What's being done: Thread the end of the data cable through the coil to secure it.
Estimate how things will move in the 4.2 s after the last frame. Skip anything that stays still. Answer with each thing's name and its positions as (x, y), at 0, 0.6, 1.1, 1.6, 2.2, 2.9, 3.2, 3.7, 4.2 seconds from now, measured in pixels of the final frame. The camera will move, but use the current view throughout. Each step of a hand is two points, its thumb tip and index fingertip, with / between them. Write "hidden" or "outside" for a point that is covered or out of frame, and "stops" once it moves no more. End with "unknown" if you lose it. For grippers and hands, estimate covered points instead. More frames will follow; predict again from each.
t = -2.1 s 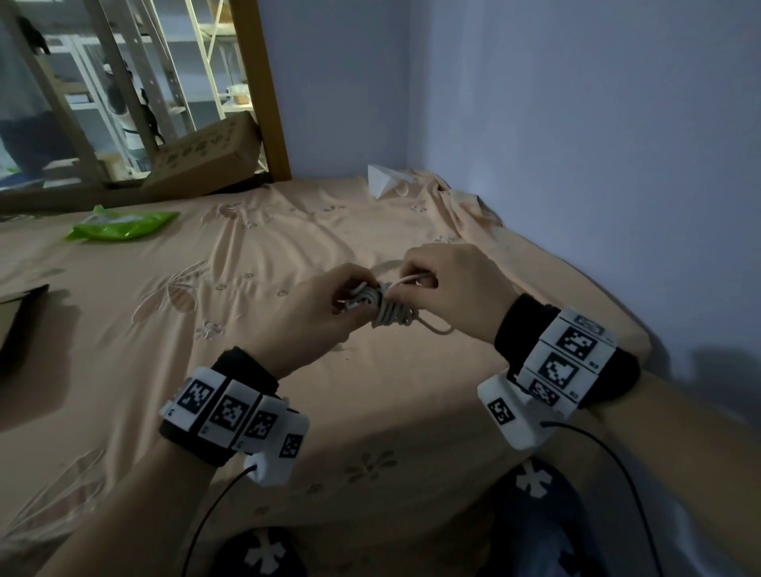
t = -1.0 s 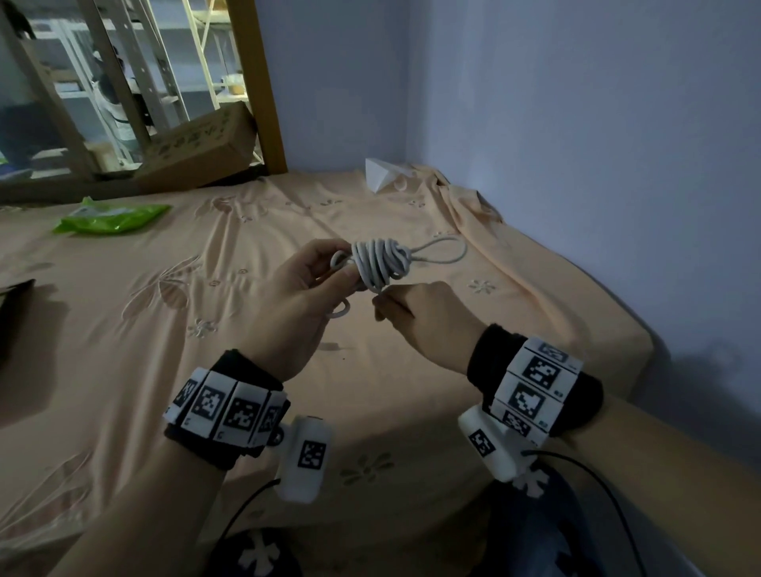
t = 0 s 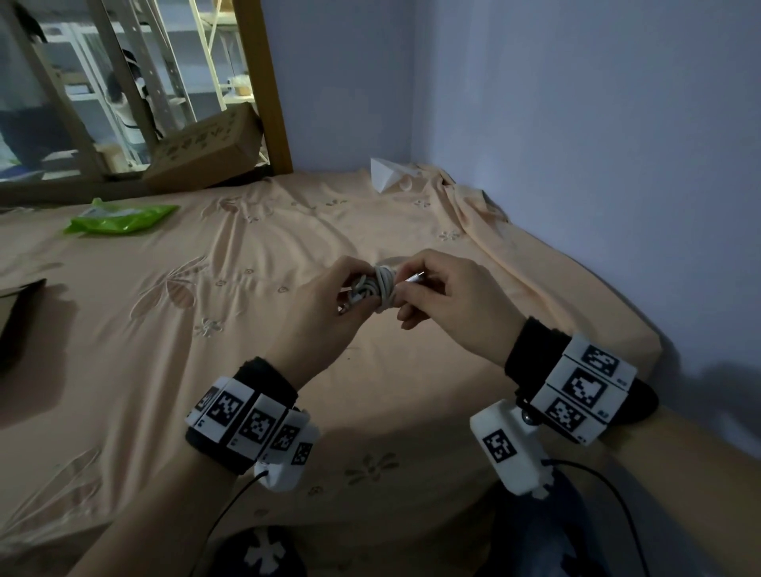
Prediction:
coiled white data cable: (376, 288) (393, 307) (391, 294) (389, 289) (376, 275) (357, 274) (350, 276) (352, 284) (354, 284)
left hand: (377, 297)/(373, 275) (387, 316)/(393, 292) (388, 291)/(392, 270) (398, 269)/(417, 261) (367, 263)/(380, 241) (347, 255)/(357, 247) (341, 261)/(349, 248) (345, 271)/(349, 260) (348, 280)/(343, 269)
right hand: (401, 286)/(397, 285) (397, 285)/(398, 282) (389, 258)/(397, 260) (394, 247)/(398, 244) (394, 239)/(389, 238) (372, 251)/(357, 234) (357, 266)/(361, 269) (364, 273)/(362, 257) (360, 278)/(365, 269)

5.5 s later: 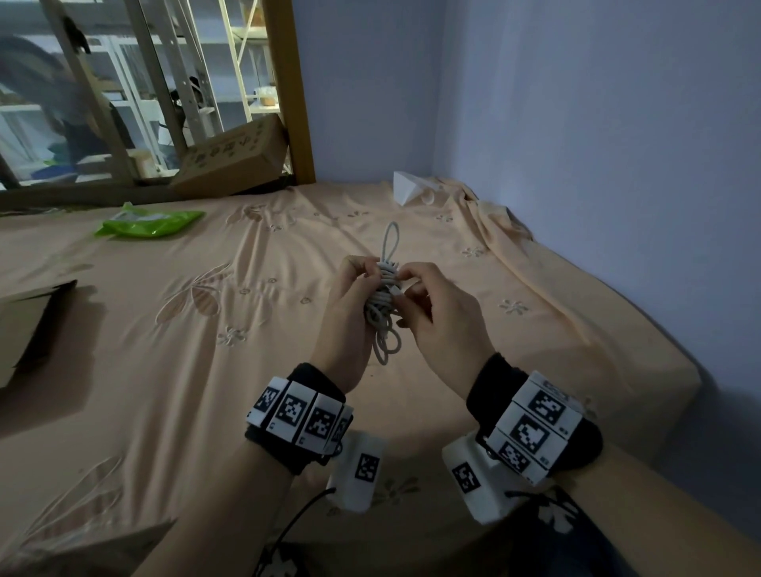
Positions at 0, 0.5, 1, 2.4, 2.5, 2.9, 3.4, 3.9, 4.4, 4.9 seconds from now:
coiled white data cable: (383, 295) (375, 302) (378, 309) (380, 306) (374, 305) (370, 309) (371, 314) (375, 312) (358, 300) (346, 300)
left hand: (378, 279)/(378, 282) (374, 295)/(372, 287) (374, 300)/(376, 290) (373, 292)/(374, 285) (366, 291)/(368, 283) (378, 282)/(361, 281) (376, 299)/(360, 290) (375, 299)/(367, 290) (351, 278)/(344, 267) (346, 278)/(353, 261)
right hand: (395, 295)/(395, 274) (386, 306)/(384, 290) (383, 321)/(391, 304) (399, 297)/(385, 285) (396, 295)/(383, 285) (390, 285)/(378, 281) (389, 288)/(389, 289) (400, 282)/(399, 284) (367, 295)/(365, 272) (357, 292)/(344, 281)

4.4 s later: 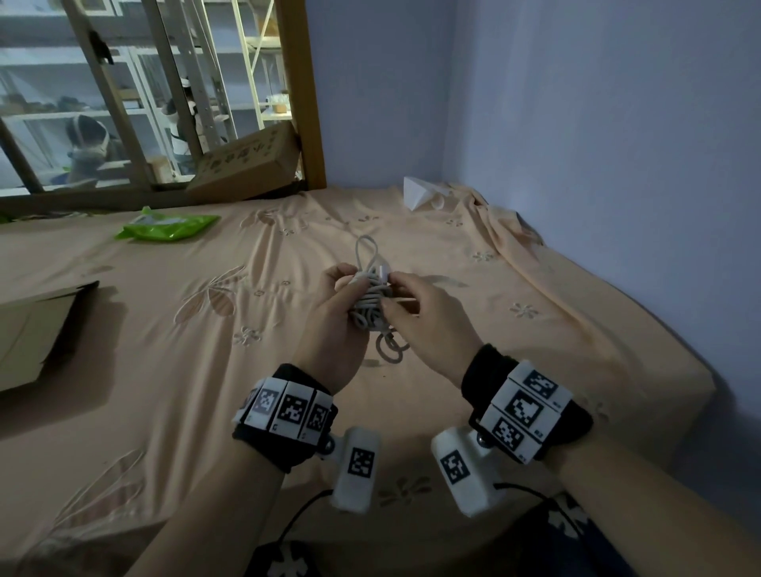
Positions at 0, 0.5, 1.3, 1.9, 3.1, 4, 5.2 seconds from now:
coiled white data cable: (372, 301) (361, 301) (339, 286) (320, 282) (372, 288) (361, 293) (397, 303)
grey cable tie strap: (438, 280) (438, 280) (384, 293) (391, 284) (401, 287) hidden (414, 291)
left hand: (366, 280)/(358, 269) (361, 280)/(367, 263) (333, 264)/(344, 269) (318, 260)/(313, 266) (371, 284)/(369, 276) (377, 296)/(386, 292) (411, 316)/(406, 265)
right hand: (381, 296)/(379, 274) (371, 293)/(358, 282) (347, 353)/(365, 360) (348, 323)/(347, 328) (387, 282)/(369, 280) (370, 274)/(371, 281) (399, 269)/(399, 265)

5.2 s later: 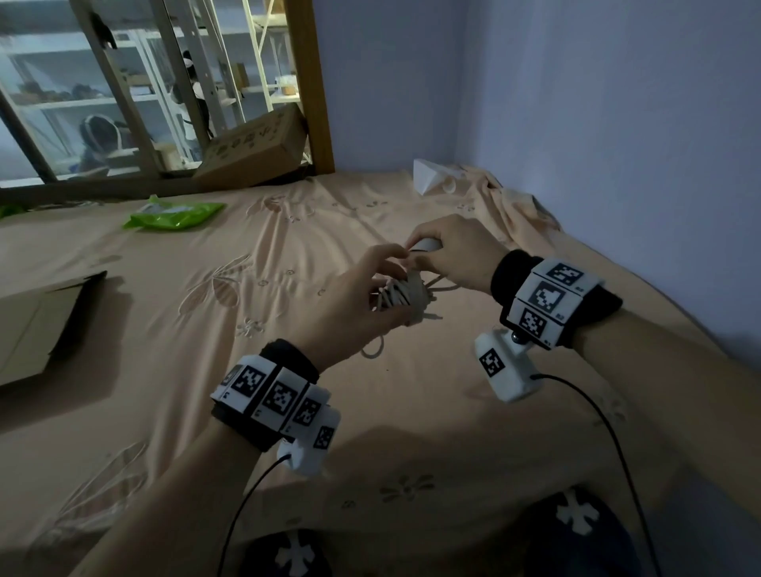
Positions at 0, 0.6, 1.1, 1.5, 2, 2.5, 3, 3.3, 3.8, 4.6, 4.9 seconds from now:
coiled white data cable: (398, 296) (391, 298) (377, 284) (375, 281) (365, 277) (359, 276) (368, 276) (373, 275) (375, 278) (353, 267) (352, 267)
grey cable tie strap: (417, 283) (413, 284) (404, 277) (403, 280) (378, 273) (363, 263) (376, 259) (375, 256) (376, 257) (365, 260) (364, 262)
left hand: (414, 310)/(408, 256) (392, 296)/(400, 273) (359, 272)/(376, 256) (354, 253)/(388, 259) (359, 267)/(375, 260) (365, 269)/(363, 255) (343, 270)/(357, 249) (352, 269)/(359, 254) (365, 268)/(381, 267) (342, 259)/(359, 259) (341, 259)/(357, 259)
right hand: (401, 259)/(402, 255) (413, 255)/(401, 257) (426, 205)/(405, 216) (386, 251)/(382, 273) (391, 276)/(385, 291) (373, 285)/(374, 301) (386, 283)/(388, 295) (393, 279)/(400, 290) (399, 283)/(393, 294) (396, 280)/(390, 278) (397, 286)/(397, 297)

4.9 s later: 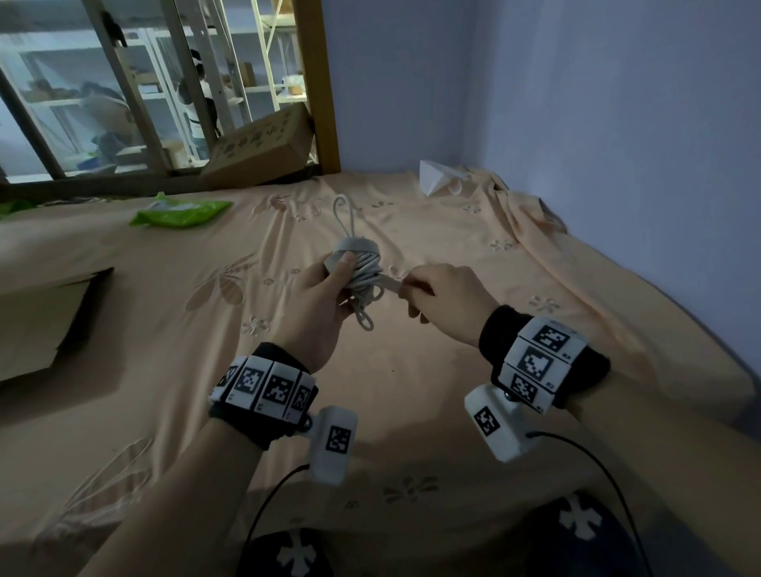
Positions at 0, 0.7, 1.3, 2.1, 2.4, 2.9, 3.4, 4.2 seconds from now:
coiled white data cable: (359, 267) (367, 268) (384, 271) (386, 279) (384, 281) (387, 285) (402, 303) (404, 329)
grey cable tie strap: (371, 262) (369, 259) (382, 262) (384, 265) (382, 266) (387, 266) (394, 293) (398, 316)
left hand: (348, 258)/(364, 259) (371, 266)/(360, 237) (375, 260)/(396, 249) (379, 270)/(377, 247) (370, 274)/(375, 256) (376, 272)/(388, 258) (372, 285)/(393, 295) (368, 284)/(375, 316)
right hand: (404, 286)/(403, 297) (376, 286)/(376, 273) (385, 270)/(392, 285) (391, 267)/(401, 253) (385, 265)/(409, 257) (382, 264)/(390, 271) (400, 267)/(398, 293) (410, 295)/(420, 328)

